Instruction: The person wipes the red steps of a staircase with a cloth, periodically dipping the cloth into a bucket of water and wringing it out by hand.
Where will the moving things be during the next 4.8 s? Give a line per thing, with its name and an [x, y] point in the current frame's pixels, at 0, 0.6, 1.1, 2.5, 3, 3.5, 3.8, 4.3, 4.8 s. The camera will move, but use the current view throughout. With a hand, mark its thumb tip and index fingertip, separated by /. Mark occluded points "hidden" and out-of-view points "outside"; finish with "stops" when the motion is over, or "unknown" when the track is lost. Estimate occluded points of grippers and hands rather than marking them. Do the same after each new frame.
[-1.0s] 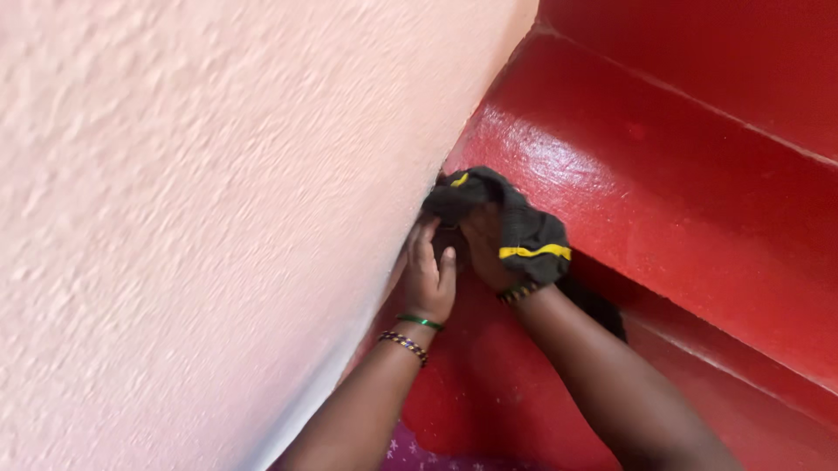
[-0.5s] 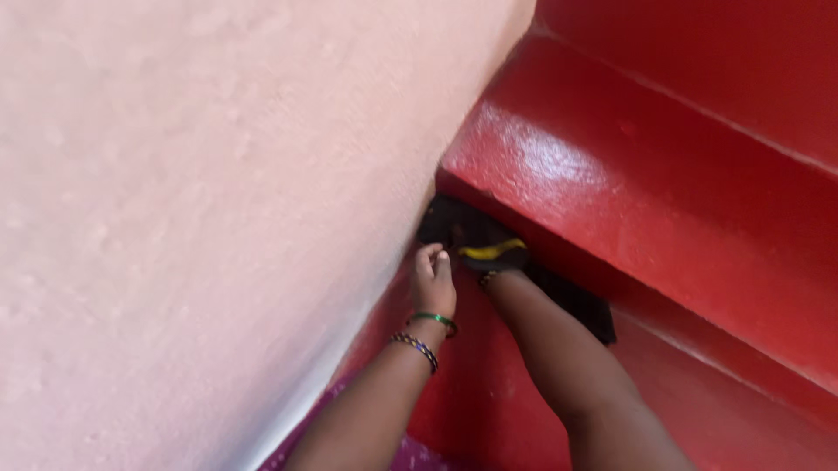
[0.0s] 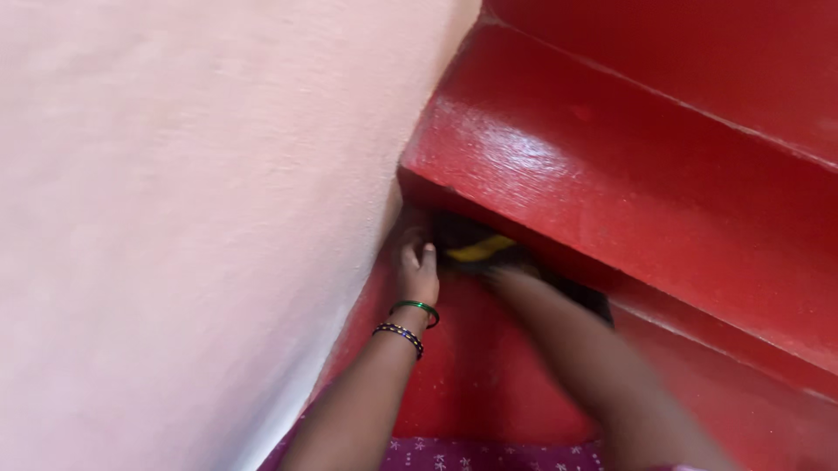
black cloth with yellow stripes: [477, 249] [447, 191] [733, 451] [818, 334] [588, 189] [563, 153] [538, 167] outside outside
left hand: [430, 245]/[420, 233] [519, 163]/[507, 133] [593, 341]/[617, 315] [615, 293]/[645, 262] [542, 193]/[542, 158] [524, 180]/[516, 135] [582, 215]/[583, 180] [677, 398]/[709, 380] outside
right hand: [429, 231]/[426, 211] [444, 212]/[442, 188] [618, 329]/[633, 309] [805, 311]/[827, 316] [532, 170]/[544, 148] [495, 132]/[501, 101] [504, 204]/[510, 172] outside outside

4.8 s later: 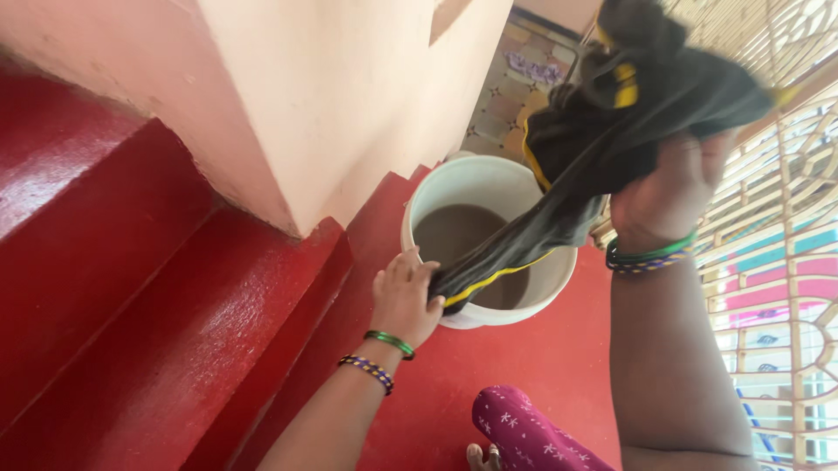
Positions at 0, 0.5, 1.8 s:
black cloth with yellow stripes: [615, 131] [480, 283] [465, 244]
left hand: [436, 299]/[430, 265] [436, 303]/[438, 294] [452, 258]/[443, 244]
right hand: [655, 128]/[674, 90] [533, 257]/[529, 241] [522, 258]/[524, 243]

